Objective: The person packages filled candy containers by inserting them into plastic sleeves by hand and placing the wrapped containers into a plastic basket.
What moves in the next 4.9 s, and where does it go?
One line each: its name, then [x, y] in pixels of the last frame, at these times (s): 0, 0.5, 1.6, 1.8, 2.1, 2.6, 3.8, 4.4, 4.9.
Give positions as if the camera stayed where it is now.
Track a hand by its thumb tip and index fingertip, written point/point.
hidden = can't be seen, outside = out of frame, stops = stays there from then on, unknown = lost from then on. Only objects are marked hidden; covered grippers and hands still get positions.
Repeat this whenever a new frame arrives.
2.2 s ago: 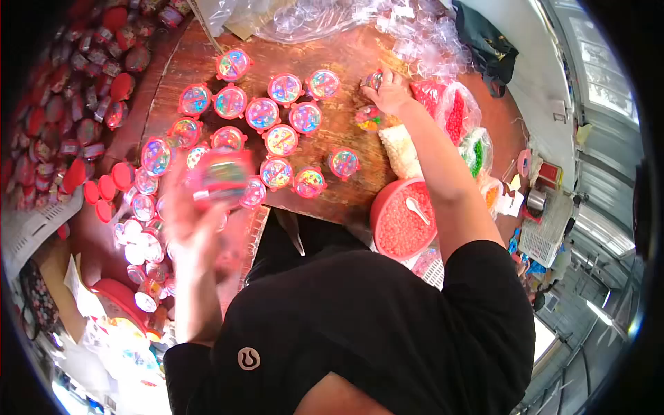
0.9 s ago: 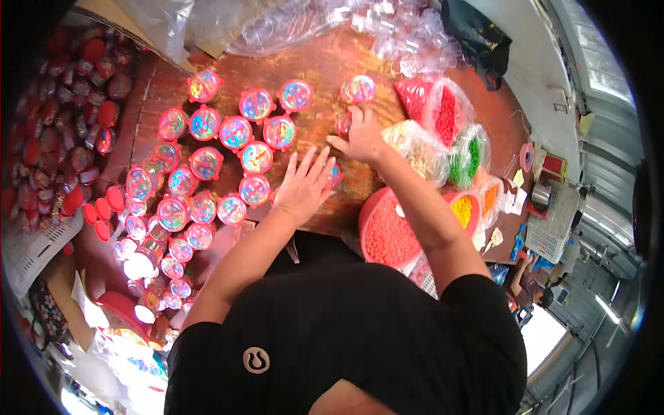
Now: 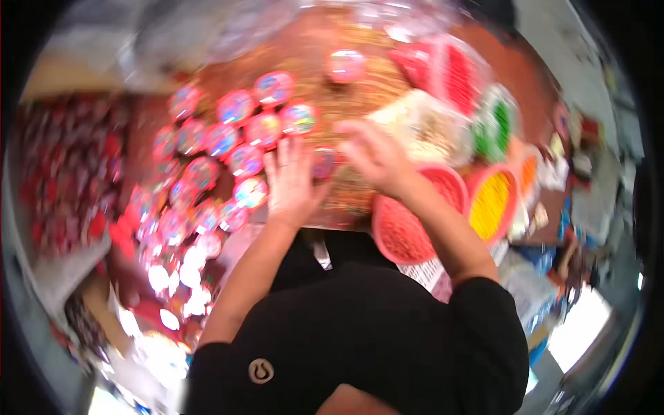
pink-lidded candy container: [345, 66] [345, 66] [345, 66] [345, 66] [345, 66] [345, 66] [338, 69] [259, 190] hidden
pink-lidded candy container: [323, 163] [323, 163] [323, 163] [323, 163] [315, 150] [301, 128] [261, 136] stops
pink-lidded candy container: [285, 194] [285, 194] [285, 194] [285, 194] [285, 194] [270, 150] hidden hidden hidden
left hand: [327, 182]/[308, 147] [194, 383]/[174, 376] outside outside [362, 198]/[355, 185] [306, 178]/[302, 168] [250, 185]/[246, 182] [249, 182]/[248, 180] [390, 230]/[388, 202]
right hand: [345, 148]/[341, 128] [266, 120]/[255, 119] [448, 411]/outside [464, 389]/[459, 391] [472, 354]/[466, 354] [322, 128]/[317, 103] [323, 74]/[326, 49] [253, 199]/[234, 150] [444, 253]/[441, 252]

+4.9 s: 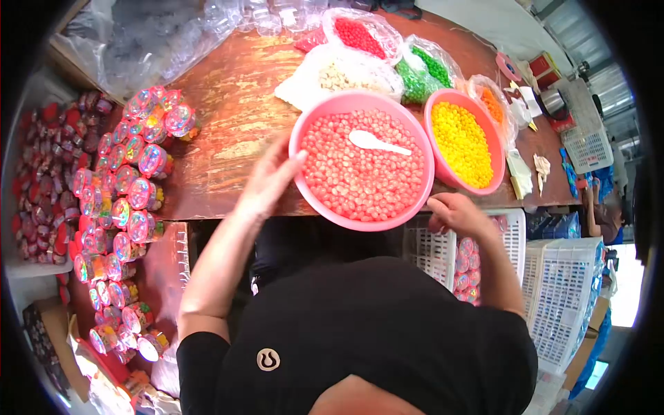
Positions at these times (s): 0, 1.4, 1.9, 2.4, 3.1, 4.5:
pink bowl of pink beads: [361, 161] [430, 65] [415, 51] [407, 52] stops
stack of clear plastic sleeves: [519, 173] [519, 173] [519, 173] [519, 165] [553, 157] [349, 172]
left hand: [306, 154]/[301, 133] [388, 50]/[389, 39] [368, 40]/[370, 32] [362, 39]/[364, 42] [450, 155]/[447, 144] [326, 164]/[335, 158]
right hand: [429, 203]/[427, 212] [482, 94]/[472, 88] [464, 70]/[455, 68] [510, 168]/[520, 166] [557, 167]/[557, 169] [353, 175]/[353, 160]

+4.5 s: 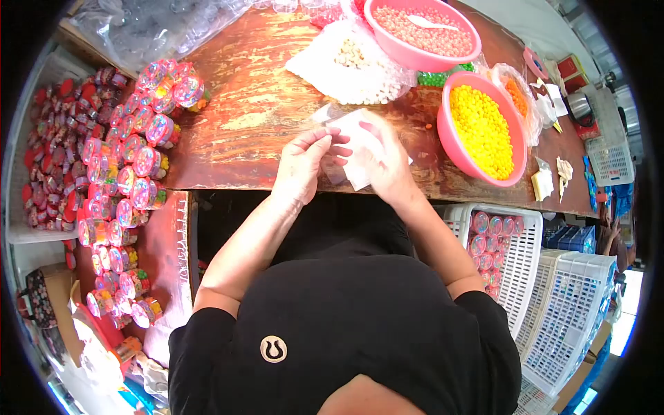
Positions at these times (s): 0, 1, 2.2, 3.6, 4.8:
stack of clear plastic sleeves: [355, 147] [373, 156] stops
pink-lidded candy container: hidden [139, 95] [347, 151] [350, 131] [394, 132]
clear plastic sleeve: hidden [374, 121] [379, 126] [369, 123] [396, 127]
left hand: [328, 136]/[338, 131] [173, 73]/[135, 81] [348, 186]/[344, 115] [361, 160]/[347, 104] [358, 115]/[382, 113]
right hand: [354, 148]/[356, 133] [382, 126]/[373, 122] [384, 136]/[377, 135] [386, 128]/[377, 122] [367, 171]/[413, 114]

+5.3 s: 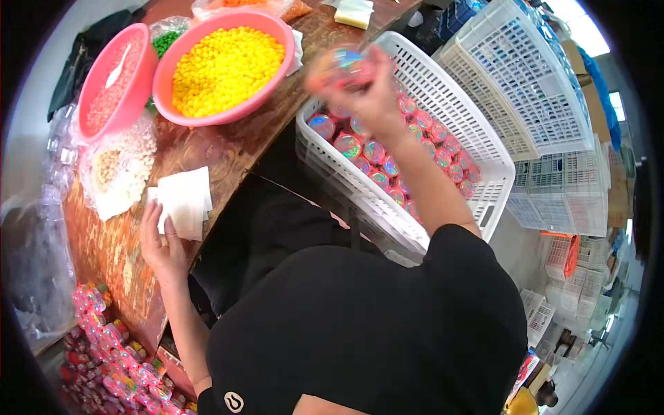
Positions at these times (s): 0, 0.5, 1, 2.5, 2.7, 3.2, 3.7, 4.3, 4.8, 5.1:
pink-lidded candy container: hidden hidden hidden [122, 273] [127, 281] [138, 280] [126, 269] [134, 230] [410, 82] [401, 93]
clear plastic sleeve: hidden hidden hidden [130, 217] [124, 231] [123, 248] [124, 261] [132, 228] [410, 82] [401, 93]
left hand: [167, 221]/[157, 204] [172, 219]/[155, 208] [164, 227]/[136, 214] [134, 278]/[116, 273] [132, 298]/[117, 270] [151, 297]/[117, 258] [126, 286]/[115, 262] [117, 255]/[127, 223] [174, 216]/[156, 205] [168, 217]/[152, 210]
right hand: [327, 100]/[364, 53] [387, 106]/[397, 97] [163, 193]/[155, 183] [133, 218]/[135, 218] [129, 220]/[132, 222] [127, 241]/[126, 245] [134, 245]/[116, 223] [151, 262]/[121, 190] [391, 86]/[419, 73] [393, 91]/[416, 86]

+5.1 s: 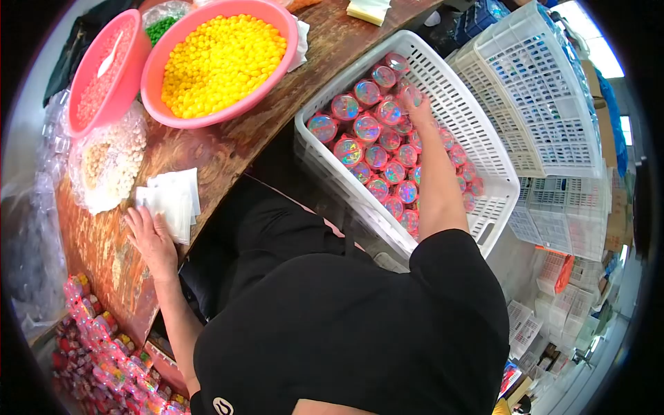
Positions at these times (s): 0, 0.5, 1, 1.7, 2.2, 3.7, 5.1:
pink-lidded candy container: [77, 289] [77, 289] [77, 289] [89, 287] [100, 285] [136, 289] [128, 231]
left hand: [157, 217]/[141, 208] [147, 232]/[125, 220] [151, 233]/[133, 227] [61, 273]/[54, 279] [92, 273]/[74, 258] [115, 295]/[123, 267] [114, 247]/[118, 222]
right hand: [403, 94]/[428, 90] [179, 195]/[162, 180] [140, 185]/[136, 181] [120, 203]/[120, 204] [137, 217]/[135, 217] [125, 226]/[127, 223] [158, 247]/[119, 194]

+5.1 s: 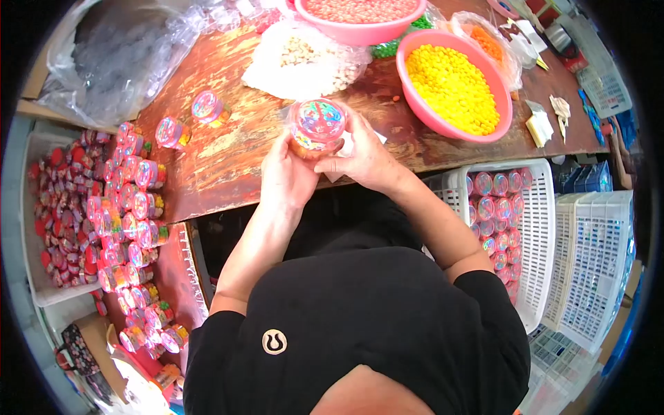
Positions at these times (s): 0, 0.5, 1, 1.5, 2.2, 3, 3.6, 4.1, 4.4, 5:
pink-lidded candy container: [316, 128] [495, 159] [537, 208] hidden hidden hidden hidden hidden hidden hidden
pink-lidded candy container: [210, 108] [210, 108] [210, 108] [210, 108] [210, 108] [208, 107] [267, 123] [302, 152] [307, 130] [346, 126]
clear plastic sleeve: [316, 126] [498, 158] [537, 208] hidden hidden hidden hidden hidden hidden hidden
clear plastic sleeve: hidden hidden hidden hidden hidden [342, 99] [326, 97] [313, 141] [307, 123] [351, 123]
left hand: [288, 125]/[307, 112] [361, 148]/[364, 128] [316, 143]/[311, 121] [303, 142]/[305, 119] [318, 155]/[308, 132] [225, 107]/[193, 98] [255, 133]/[247, 110] [286, 157]/[305, 129] [266, 125]/[295, 109] [313, 116]/[337, 106]
right hand: [322, 163]/[339, 97] [472, 178]/[519, 141] [527, 201]/[545, 211] [547, 178]/[545, 171] [349, 107]/[346, 102] [353, 98]/[348, 99] [342, 102]/[333, 104] [335, 147]/[329, 143] [318, 152]/[340, 80] [341, 157]/[378, 88]

